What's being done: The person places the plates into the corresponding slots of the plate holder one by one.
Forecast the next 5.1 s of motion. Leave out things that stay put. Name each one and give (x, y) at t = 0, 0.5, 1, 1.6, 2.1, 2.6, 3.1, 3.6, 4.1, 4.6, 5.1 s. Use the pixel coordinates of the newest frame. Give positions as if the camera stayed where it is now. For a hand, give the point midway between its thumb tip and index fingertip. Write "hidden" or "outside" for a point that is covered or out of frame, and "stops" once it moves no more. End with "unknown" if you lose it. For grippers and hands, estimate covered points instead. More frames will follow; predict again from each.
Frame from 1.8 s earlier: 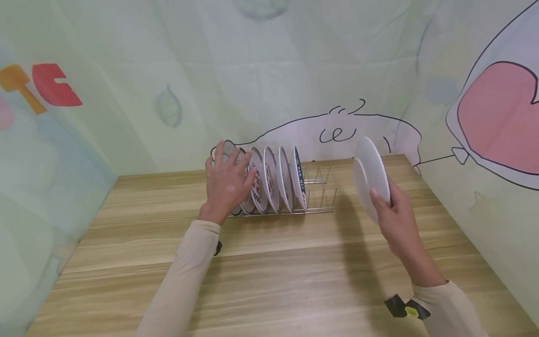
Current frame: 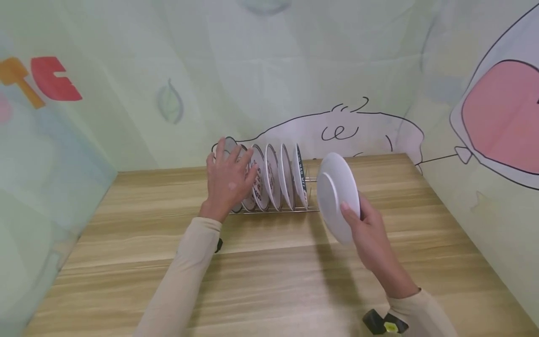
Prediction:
white plate with dark rim and central emblem: (338, 198) (327, 181) (319, 171) (314, 170) (314, 173) (314, 173) (314, 173) (314, 172) (312, 177) (311, 183) (309, 187)
right hand: (331, 194) (317, 177) (308, 169) (301, 171) (319, 161) (315, 165) (315, 161) (315, 163) (316, 169) (316, 178) (315, 186)

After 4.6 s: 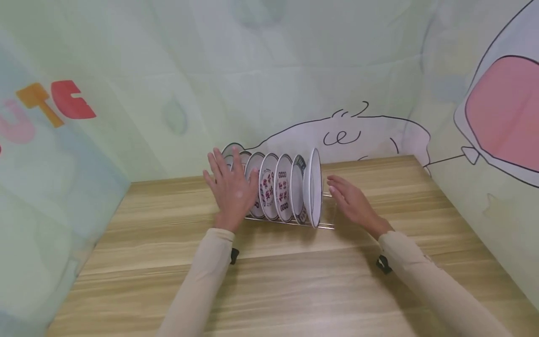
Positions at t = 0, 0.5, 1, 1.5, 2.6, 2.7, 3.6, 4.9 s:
white plate with dark rim and central emblem: (313, 188) (310, 193) (305, 199) (296, 204) (290, 214) (289, 215) stops
right hand: (318, 183) (317, 192) (312, 204) (305, 218) (298, 240) (298, 242) (294, 234) (286, 242)

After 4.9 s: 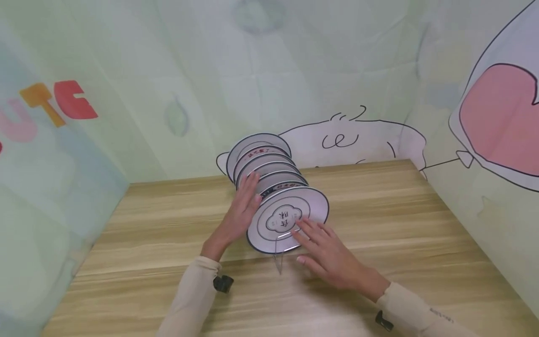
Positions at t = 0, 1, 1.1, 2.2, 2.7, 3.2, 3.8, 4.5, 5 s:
white plate with dark rim and central emblem: (286, 219) (282, 224) (282, 224) (279, 220) (280, 214) (280, 213) stops
wire plate rack with patterned plates: (275, 192) (275, 193) (275, 193) (276, 189) (277, 185) (277, 183) stops
right hand: (284, 242) (283, 252) (284, 252) (280, 245) (281, 239) (282, 236) stops

